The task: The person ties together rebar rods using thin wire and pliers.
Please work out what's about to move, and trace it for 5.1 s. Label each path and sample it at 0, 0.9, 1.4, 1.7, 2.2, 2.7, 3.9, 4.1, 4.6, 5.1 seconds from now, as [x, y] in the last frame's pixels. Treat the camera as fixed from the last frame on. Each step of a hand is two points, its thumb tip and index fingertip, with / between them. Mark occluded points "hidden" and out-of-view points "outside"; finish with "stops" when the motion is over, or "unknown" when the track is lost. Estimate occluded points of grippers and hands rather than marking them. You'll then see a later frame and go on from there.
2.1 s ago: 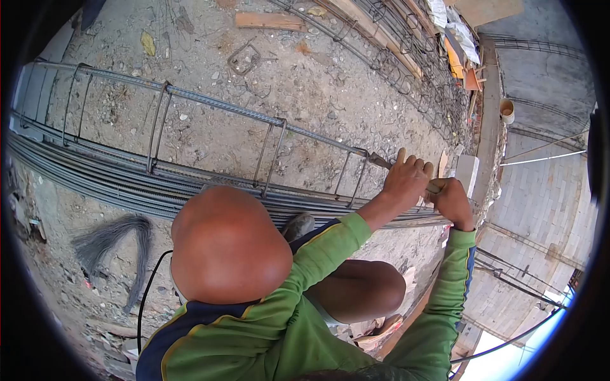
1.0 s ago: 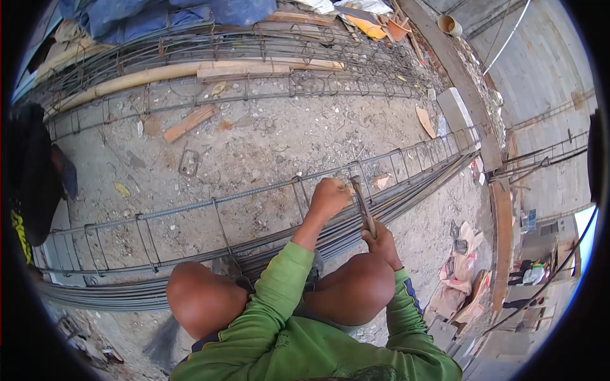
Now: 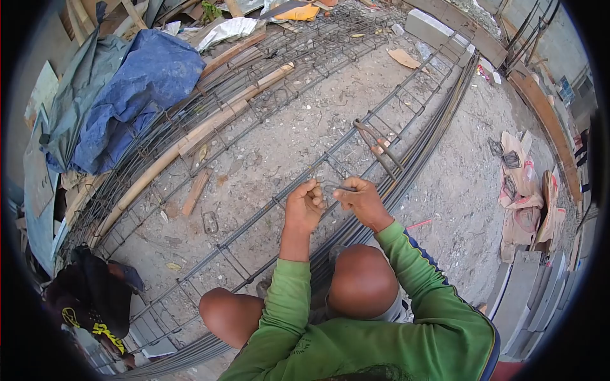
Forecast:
piece of thin tie wire: [329, 187] [312, 194] [335, 198] [331, 193] [333, 204] [346, 201] [349, 191] [346, 187] [347, 174] [344, 153]
left hand: [312, 181]/[315, 183] [306, 180]/[309, 184] [333, 188]/[331, 184] [320, 181]/[326, 187] [317, 193]/[322, 193] [333, 193]/[334, 192] [341, 177]/[338, 184] [339, 170]/[336, 178] [342, 159]/[333, 167] [322, 137]/[323, 141]
right hand: [337, 194]/[337, 195] [348, 242]/[352, 236] [342, 206]/[339, 202] [340, 204]/[336, 192] [352, 209]/[341, 200] [367, 214]/[353, 208] [362, 205]/[354, 196] [360, 202]/[352, 192] [364, 189]/[354, 181] [377, 171]/[366, 164]

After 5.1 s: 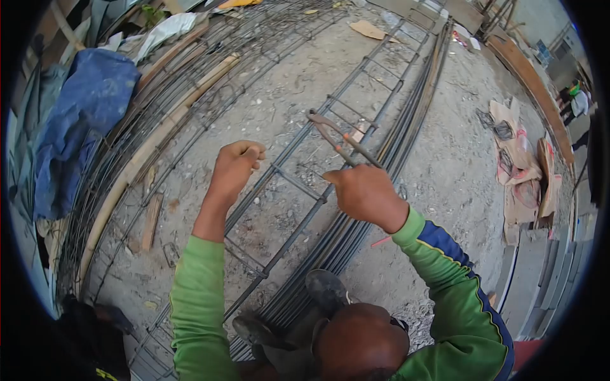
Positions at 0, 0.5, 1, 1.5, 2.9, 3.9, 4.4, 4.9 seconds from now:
piece of thin tie wire: [294, 166] [277, 169] [281, 164] [269, 160] [270, 159] [274, 172] [270, 182] [262, 180]
left hand: [257, 149]/[262, 153] [267, 152]/[269, 165] [261, 152]/[264, 162] [257, 143]/[261, 151] [259, 144]/[262, 149] [280, 201]/[283, 191] [276, 206]/[281, 194] [260, 165]/[273, 188]
right hand: [346, 187]/[329, 178] [306, 180]/[305, 178] [313, 170]/[313, 169] [287, 163]/[286, 166] [290, 165]/[299, 167] [282, 167]/[286, 170] [281, 173]/[281, 170] [275, 176]/[277, 168]

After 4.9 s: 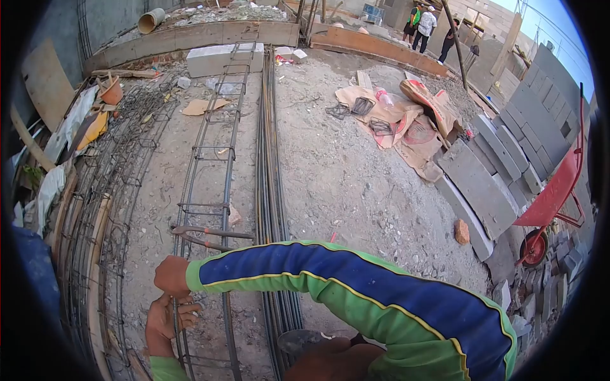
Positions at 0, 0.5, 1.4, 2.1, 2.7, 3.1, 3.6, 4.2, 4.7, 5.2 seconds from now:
piece of thin tie wire: [173, 300] [168, 301] hidden [157, 290] [163, 286] [158, 287] [153, 286] [159, 291] [155, 283] [155, 283]
left hand: [165, 289]/[186, 301] [148, 292]/[166, 289] [159, 286]/[160, 284] [162, 287]/[156, 283] [163, 291]/[144, 280] [159, 285]/[145, 278] [163, 286]/[150, 283] [161, 291]/[149, 283] [196, 302]/[176, 295] [198, 296]/[173, 288]
right hand: [180, 292]/[176, 285] [179, 291]/[176, 286] [171, 295]/[172, 295] [175, 291]/[177, 287] [162, 273]/[164, 269] [154, 277]/[152, 274] [149, 280]/[145, 278] [157, 289]/[163, 287] [179, 243]/[188, 243] [229, 255]/[220, 231]

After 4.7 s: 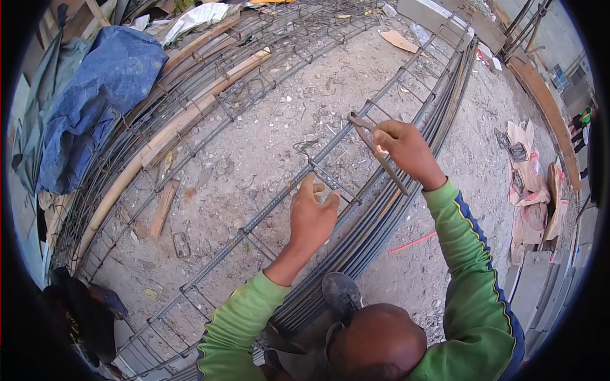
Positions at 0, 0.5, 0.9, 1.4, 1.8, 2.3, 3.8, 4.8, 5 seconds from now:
rusty long-handled pliers: [376, 148] [383, 146] [382, 146] [385, 146] [425, 130] [404, 227] [367, 199] [375, 134] [358, 112]
left hand: [331, 195]/[313, 175] [332, 191]/[313, 166] [330, 187]/[314, 165] [325, 189]/[313, 170] [399, 186]/[401, 141] [399, 208]/[383, 205] [363, 205]/[353, 211] [291, 155]/[265, 141] [302, 169]/[290, 158]
right hand: [374, 135]/[376, 141] [392, 179]/[403, 154] [394, 184]/[407, 155] [394, 178]/[412, 155] [432, 164]/[455, 128] [421, 260]/[450, 196] [421, 187]/[386, 158] [394, 82]/[383, 72] [368, 73]/[362, 56]

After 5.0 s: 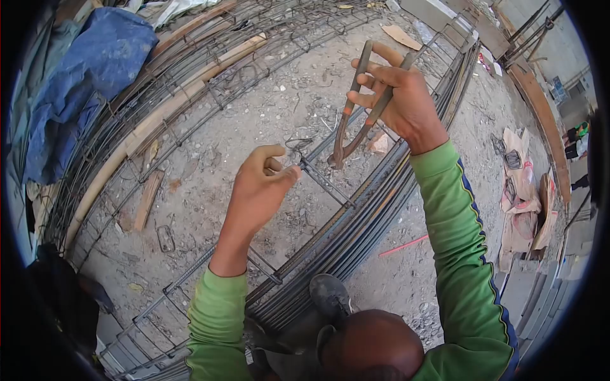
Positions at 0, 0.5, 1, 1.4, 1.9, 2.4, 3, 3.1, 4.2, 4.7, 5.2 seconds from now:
rusty long-handled pliers: [362, 110] [310, 96] [307, 93] [285, 90] [321, 128] [317, 130] [288, 178] [290, 184] [317, 152] [291, 74] [287, 114]
piece of thin tie wire: [299, 148] [282, 141] [291, 130] [293, 124] [295, 116] [297, 106] [271, 151] [269, 156] [308, 115] [303, 103] [300, 94]
left hand: [296, 171]/[282, 158] [287, 139]/[283, 137] [302, 132]/[290, 115] [305, 94]/[307, 104] [333, 149]/[336, 134] [295, 180]/[301, 169] [293, 181]/[300, 174] [293, 181]/[301, 174] [306, 173]/[271, 121] [313, 80]/[309, 87] [262, 81]/[287, 89]
right hand: [378, 69]/[371, 49] [304, 54]/[300, 42] [292, 42]/[293, 54] [253, 46]/[277, 59] [308, 66]/[300, 79] [355, 54]/[344, 58] [337, 171]/[331, 134] [339, 196]/[336, 152] [397, 100]/[382, 93] [248, 36]/[278, 44] [243, 61]/[244, 68]

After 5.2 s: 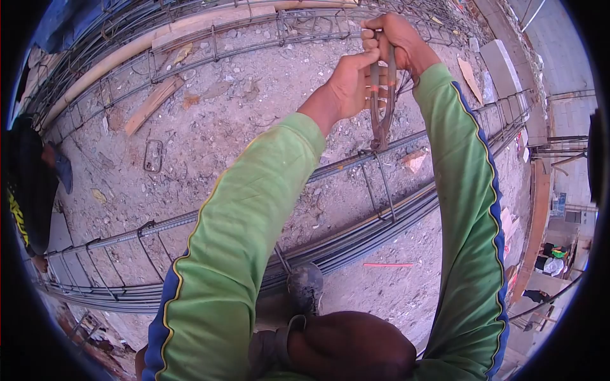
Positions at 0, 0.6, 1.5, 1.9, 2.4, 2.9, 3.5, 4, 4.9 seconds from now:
rusty long-handled pliers: [382, 97] [361, 119] [424, 85] [426, 81] [449, 100] [428, 79] [439, 103] [414, 81] [392, 115]
left hand: [382, 50]/[394, 72] [357, 87]/[356, 106] [446, 92]/[433, 97] [445, 112]/[420, 89] [464, 127]/[454, 124] [444, 118]/[423, 84] [464, 117]/[451, 115] [447, 95]/[434, 98] [383, 77]/[399, 80]
right hand: [366, 15]/[362, 22] [338, 87]/[336, 90] [451, 12]/[428, 5] [435, 41]/[425, 37] [490, 39]/[464, 11] [431, 42]/[431, 42] [479, 28]/[450, 16] [427, 16]/[440, 24] [442, 29]/[461, 37]

